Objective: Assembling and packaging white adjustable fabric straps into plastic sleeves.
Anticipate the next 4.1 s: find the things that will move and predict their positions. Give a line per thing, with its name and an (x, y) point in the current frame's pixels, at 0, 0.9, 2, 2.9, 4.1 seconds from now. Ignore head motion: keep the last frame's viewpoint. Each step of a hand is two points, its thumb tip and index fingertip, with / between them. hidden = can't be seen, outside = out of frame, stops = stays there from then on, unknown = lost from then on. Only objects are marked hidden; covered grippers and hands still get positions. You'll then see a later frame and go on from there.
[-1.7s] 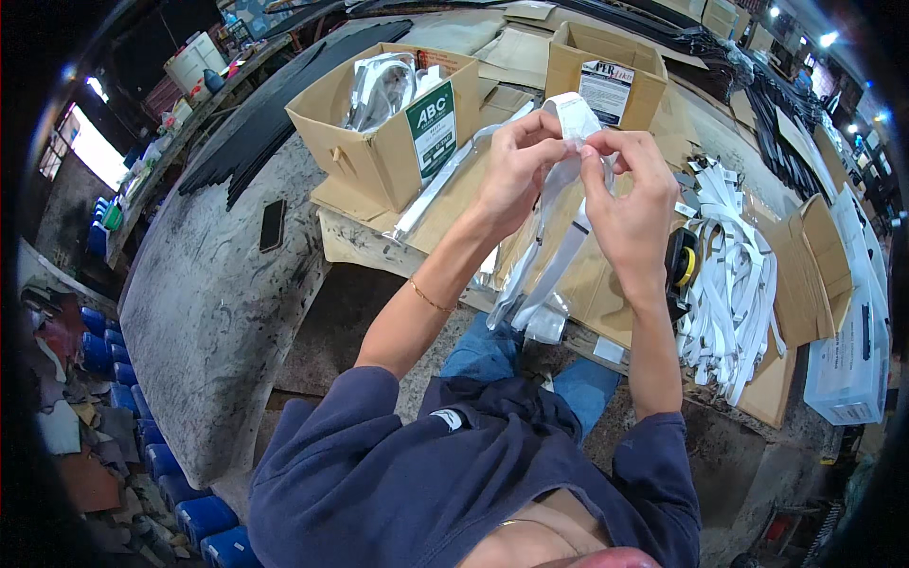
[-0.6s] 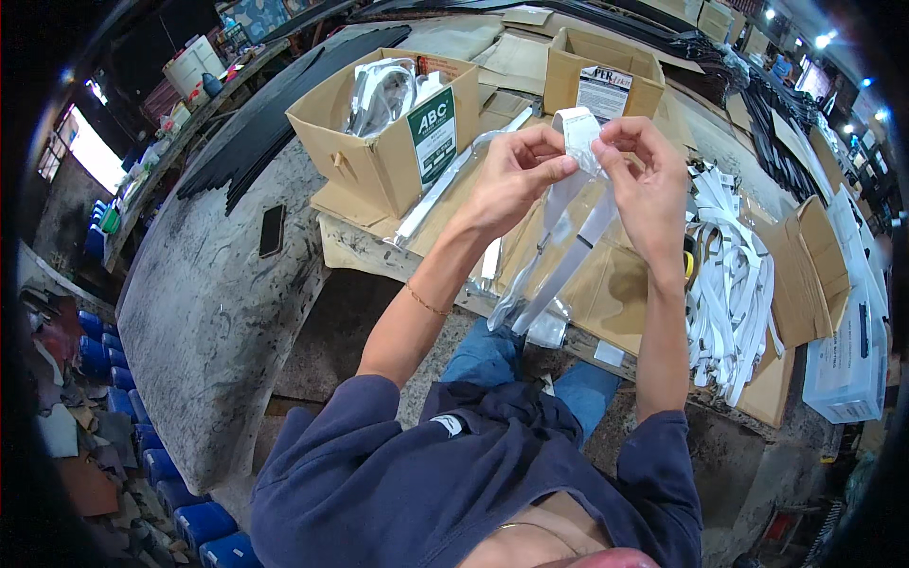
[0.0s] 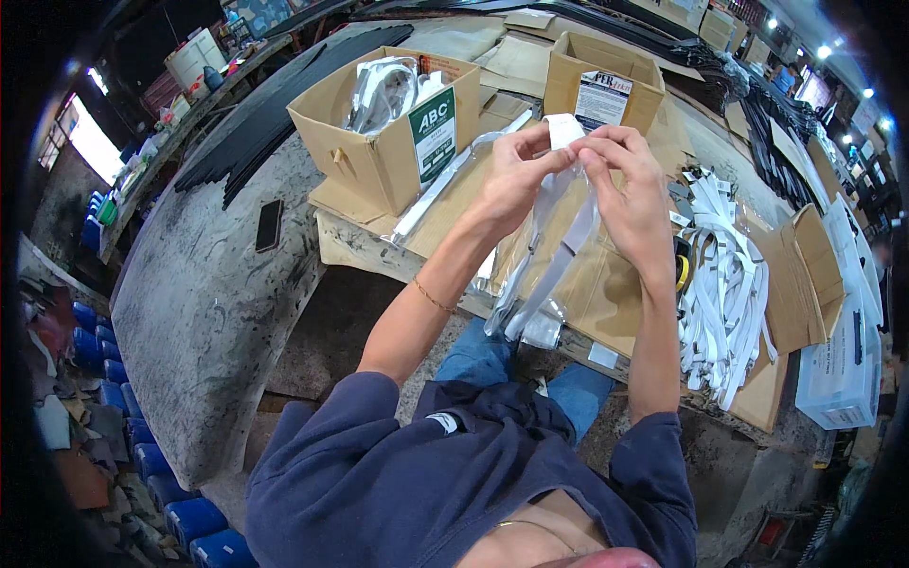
white Y-shaped suspender strap in clear plastic sleeves: (567, 173) (568, 167) (592, 162) (602, 158) (647, 44)
left hand: (575, 155)/(578, 135) (558, 152)/(557, 123) (595, 141)/(582, 106) (602, 147)/(592, 118) (608, 18)/(617, 7)
right hand: (584, 161)/(583, 147) (588, 146)/(578, 127) (610, 136)/(608, 130) (610, 129)/(620, 95) (636, 25)/outside

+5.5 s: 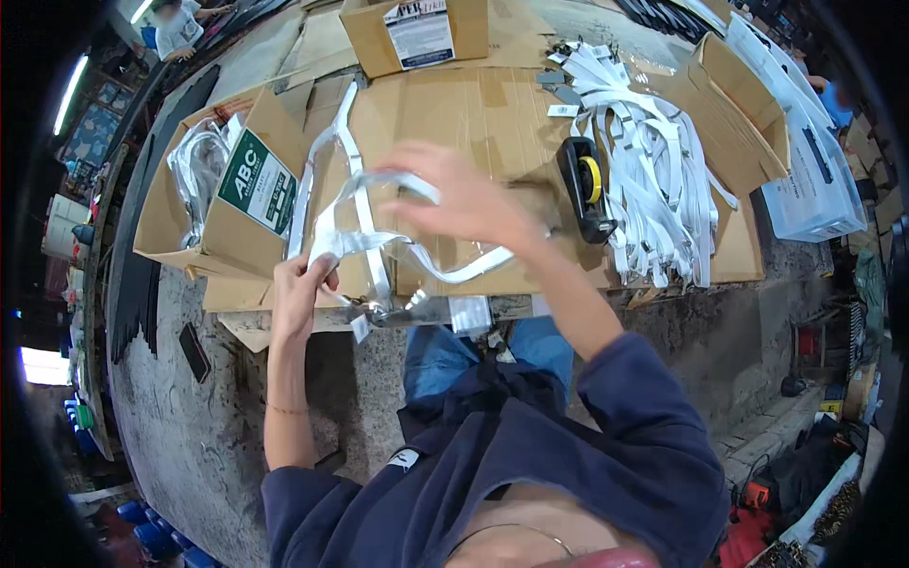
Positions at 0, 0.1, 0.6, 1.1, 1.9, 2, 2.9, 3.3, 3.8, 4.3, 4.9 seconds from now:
white Y-shaped suspender strap in clear plastic sleeves: (348, 239) (342, 259) (354, 282) (362, 290) (368, 286) (369, 285) (349, 277) (347, 275) (343, 280) (346, 280) (339, 224)
left hand: (326, 254)/(332, 272) (317, 283)/(324, 297) (328, 308)/(336, 314) (339, 313)/(348, 321) (353, 309)/(361, 318) (359, 307)/(368, 319) (369, 313)/(377, 321) (369, 312)/(377, 322) (369, 314)/(374, 320) (368, 308)/(375, 318) (297, 225)/(284, 227)
right hand: (402, 205)/(387, 172) (562, 182)/(561, 171) (610, 213)/(608, 218) (614, 232)/(617, 221) (612, 249)/(613, 217) (567, 249)/(569, 232) (368, 296)/(367, 291) (370, 298)/(367, 294) (368, 301)/(363, 298) (374, 297)/(354, 278) (305, 224)/(299, 206)

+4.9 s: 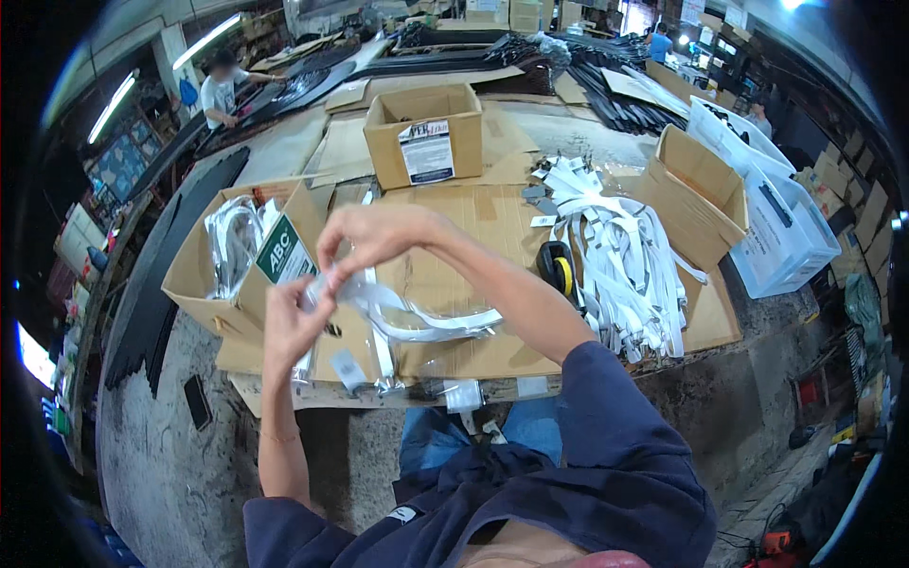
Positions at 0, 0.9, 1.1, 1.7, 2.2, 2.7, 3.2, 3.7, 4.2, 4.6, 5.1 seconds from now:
white Y-shaped suspender strap in clear plastic sleeves: (362, 295) (464, 177) (478, 174) (494, 174) (465, 174) (443, 155) (439, 165) (454, 189) (461, 177) (453, 229) (472, 260)
left hand: (330, 291)/(319, 293) (443, 158)/(445, 155) (454, 154)/(448, 147) (472, 152)/(465, 149) (450, 145)/(447, 138) (440, 158)/(427, 134) (430, 173)/(426, 166) (450, 157)/(443, 150) (401, 61)/(402, 70) (441, 189)/(428, 185) (497, 331)/(499, 303)
right hand: (339, 289)/(334, 277) (473, 149)/(466, 147) (483, 151)/(476, 146) (508, 124)/(492, 129) (472, 148)/(462, 133) (426, 80)/(417, 63) (426, 46)/(407, 37) (425, 28)/(412, 26) (517, 324)/(508, 318) (513, 369)/(511, 359) (546, 397)/(544, 380)

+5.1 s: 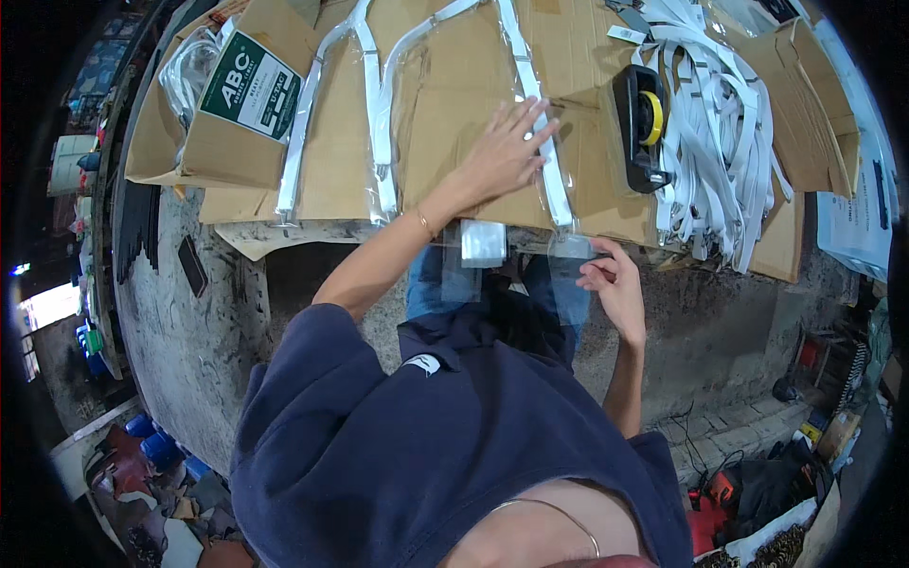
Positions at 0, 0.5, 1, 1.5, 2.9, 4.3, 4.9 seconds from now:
white Y-shaped suspender strap in clear plastic sleeves: (523, 64) (530, 103) (532, 110) (533, 102) stops
left hand: (545, 164)/(554, 128) (553, 248)/(564, 233) (547, 224)/(544, 201) (546, 204)/(548, 188) (547, 209)/(548, 192) stops
right hand: (589, 268)/(591, 243) (588, 249)/(586, 226) (566, 205)/(562, 194) (559, 197)/(573, 178) (659, 192)/(664, 178) (564, 162)/(560, 163) (558, 158)/(559, 160)

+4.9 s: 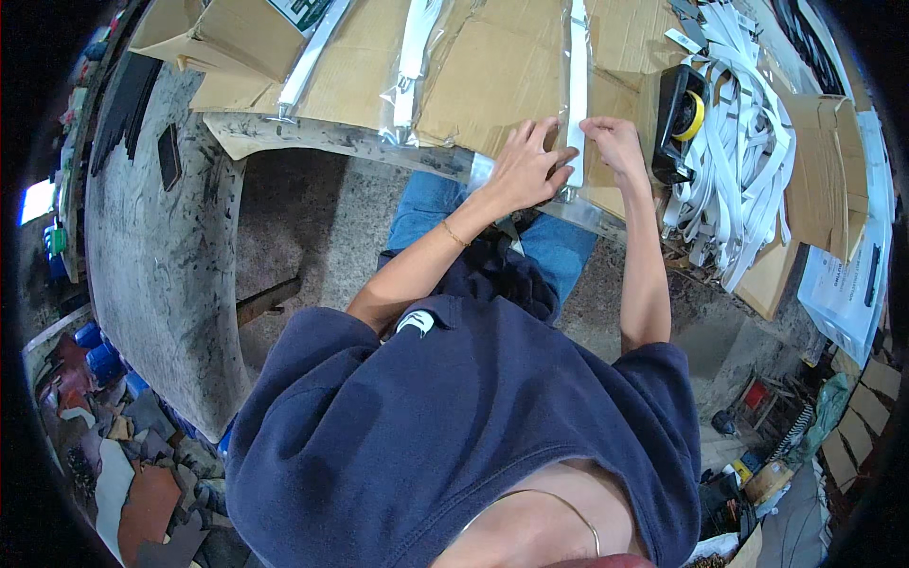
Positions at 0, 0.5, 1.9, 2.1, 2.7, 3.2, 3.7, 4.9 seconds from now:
white Y-shaped suspender strap in clear plastic sleeves: (578, 64) (578, 59) outside outside outside outside outside outside
left hand: (570, 171)/(574, 156) (570, 173)/(573, 157) (434, 56)/(421, 41) (453, 89)/(449, 88) (418, 119)/(395, 97) (449, 112)/(441, 69) (367, 160)/(362, 141) (314, 161)/(315, 151)
right hand: (584, 125)/(583, 128) (578, 130)/(582, 128) (583, 128)/(604, 113) (587, 113)/(604, 96) outside outside (424, 138)/(403, 111) (381, 151)/(378, 119)

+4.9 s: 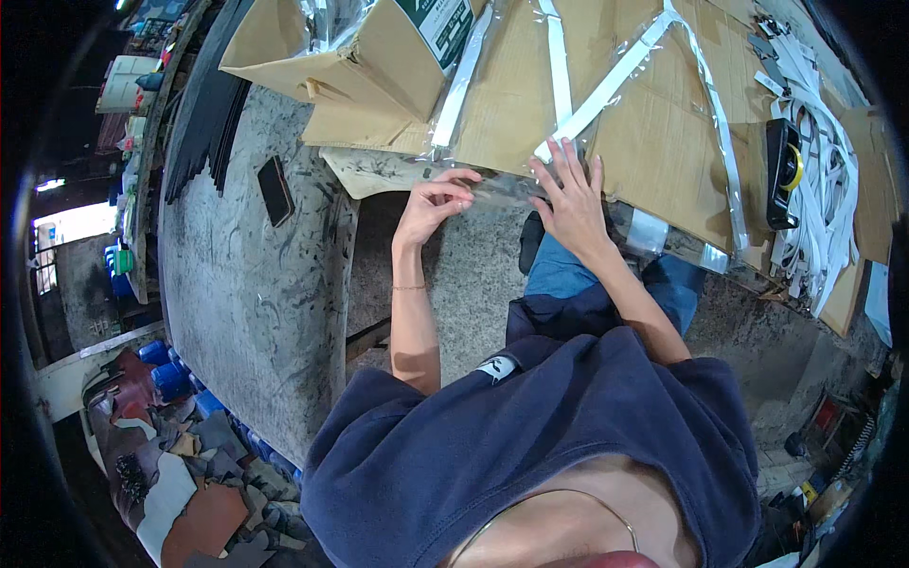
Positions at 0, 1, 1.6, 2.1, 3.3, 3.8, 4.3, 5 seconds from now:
white Y-shaped suspender strap in clear plastic sleeves: (646, 43) (648, 35) (643, 34) (665, 32) (654, 44) (650, 33) (639, 35) (640, 40)
left hand: (470, 208)/(472, 197) (558, 154)/(565, 146) (543, 152)/(553, 149) (551, 153)/(558, 150) (550, 154)/(555, 148) (559, 160)/(566, 148) (568, 161)/(573, 150) (568, 162)/(574, 150)
right hand: (536, 200)/(534, 168) (577, 135)/(582, 141) (791, 196)/(793, 197) (790, 205)/(783, 207) (783, 235)/(787, 217) (772, 236)/(776, 235) (607, 121)/(593, 118) (598, 116)/(593, 117)

